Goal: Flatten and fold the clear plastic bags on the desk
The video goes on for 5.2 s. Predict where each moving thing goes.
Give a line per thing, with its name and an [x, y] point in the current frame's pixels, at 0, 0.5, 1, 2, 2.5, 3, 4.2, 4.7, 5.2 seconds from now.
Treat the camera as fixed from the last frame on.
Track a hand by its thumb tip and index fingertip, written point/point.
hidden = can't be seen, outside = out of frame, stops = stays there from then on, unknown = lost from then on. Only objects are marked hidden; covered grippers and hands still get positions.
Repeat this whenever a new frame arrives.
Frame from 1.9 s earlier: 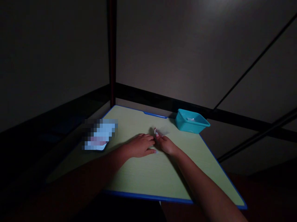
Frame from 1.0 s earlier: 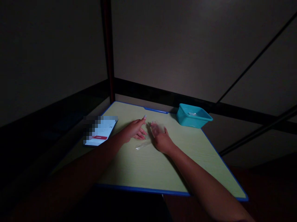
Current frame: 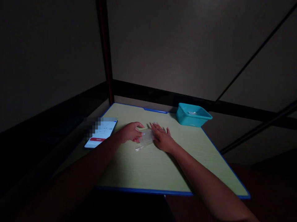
left hand: [145, 135]/[144, 129] [143, 138]/[143, 131] [140, 137]/[142, 130] [146, 133]/[145, 123] [151, 142]/[150, 131] [152, 148]/[153, 136] [153, 148]/[153, 133] [149, 144]/[148, 132] [149, 142]/[148, 129]
right hand: [156, 139]/[151, 124] [156, 141]/[148, 127] [156, 142]/[148, 127] [148, 143]/[145, 131] [153, 141]/[151, 128] [154, 137]/[154, 127] [150, 140]/[152, 128] [152, 139]/[151, 128] [151, 144]/[151, 130]

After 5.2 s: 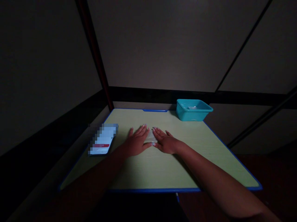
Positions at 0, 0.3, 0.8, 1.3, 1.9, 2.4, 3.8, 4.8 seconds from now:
left hand: [151, 143]/[149, 129] [152, 143]/[151, 129] [157, 142]/[154, 130] [156, 140]/[151, 128] [155, 143]/[152, 133] [151, 140]/[144, 130] [153, 140]/[145, 129] [160, 144]/[156, 132]
right hand: [153, 144]/[152, 130] [153, 145]/[151, 132] [152, 146]/[149, 136] [153, 142]/[152, 130] [154, 145]/[153, 131] unknown

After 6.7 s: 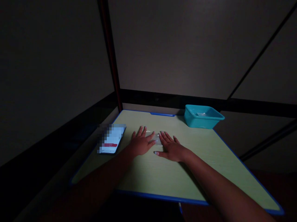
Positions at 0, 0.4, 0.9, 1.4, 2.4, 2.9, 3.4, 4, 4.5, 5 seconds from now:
clear plastic bag: [156, 138] [156, 140] [152, 138] [158, 139] [157, 139] [159, 141] [160, 139] [160, 139] [162, 139] [163, 143]
left hand: [155, 141]/[153, 132] [157, 145]/[155, 132] [153, 140]/[148, 130] [156, 140]/[156, 134] [153, 142]/[155, 141] [154, 146]/[155, 142] [157, 150]/[159, 144] [157, 150]/[160, 145] [158, 148]/[161, 142] [161, 155]/[163, 150]
right hand: [155, 152]/[159, 134] [156, 152]/[159, 134] [156, 151]/[159, 134] [167, 135]/[166, 132] [162, 138]/[162, 131] [162, 139]/[163, 132] [167, 137]/[167, 130] [166, 134]/[168, 137] [167, 133]/[168, 135] [165, 134]/[166, 137]

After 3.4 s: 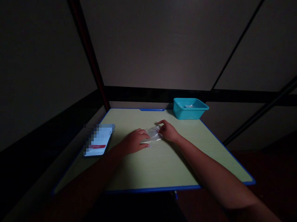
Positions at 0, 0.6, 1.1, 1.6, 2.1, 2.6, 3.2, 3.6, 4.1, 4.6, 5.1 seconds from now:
left hand: [148, 146]/[150, 140] [149, 146]/[151, 141] [149, 144]/[152, 137] [152, 150]/[155, 145] [152, 150]/[154, 146] [152, 151]/[156, 143] [152, 151]/[156, 144] [153, 151]/[156, 144] [153, 151]/[156, 144] [152, 148]/[154, 142] [152, 151]/[156, 144]
right hand: [158, 132]/[157, 125] [156, 129]/[159, 131] [158, 128]/[159, 130] [156, 130]/[157, 132] [154, 129]/[159, 130] [155, 130]/[159, 130] [153, 135]/[155, 138] [156, 134]/[152, 128] [152, 133]/[148, 130] [153, 131]/[149, 130] [153, 131]/[149, 131]

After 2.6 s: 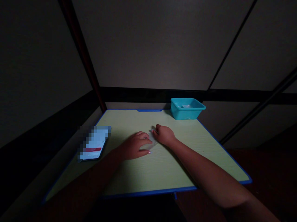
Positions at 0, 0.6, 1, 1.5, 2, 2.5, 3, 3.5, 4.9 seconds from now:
left hand: [150, 153]/[154, 144] [150, 152]/[154, 145] [150, 153]/[153, 145] [150, 153]/[154, 145] [149, 149]/[152, 143] [150, 153]/[154, 145] [149, 152]/[154, 145] [145, 141]/[147, 138] [141, 140]/[138, 142]
right hand: [153, 131]/[156, 131] [150, 137]/[153, 139] [153, 135]/[150, 129] [150, 134]/[146, 131] [151, 132]/[147, 131] [150, 131]/[147, 132] [151, 138]/[148, 132] [154, 143]/[148, 131] [156, 145]/[145, 131]

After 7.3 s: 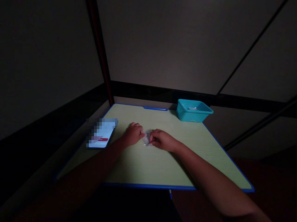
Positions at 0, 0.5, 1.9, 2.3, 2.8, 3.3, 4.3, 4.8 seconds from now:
clear plastic bag: [147, 138] [148, 140] [153, 141] [153, 139] [151, 140] stops
left hand: [144, 134]/[142, 135] [148, 132]/[147, 132] [157, 154]/[159, 135] [155, 149]/[158, 140] [151, 137]/[154, 130] [149, 141]/[152, 130] [152, 143]/[146, 124] [152, 143]/[145, 124]
right hand: [151, 144]/[151, 143] [153, 142]/[150, 143] [157, 141]/[156, 144] [158, 142]/[156, 144] [158, 143]/[157, 145] [158, 138]/[157, 141] [151, 135]/[155, 134] [152, 137]/[154, 133]

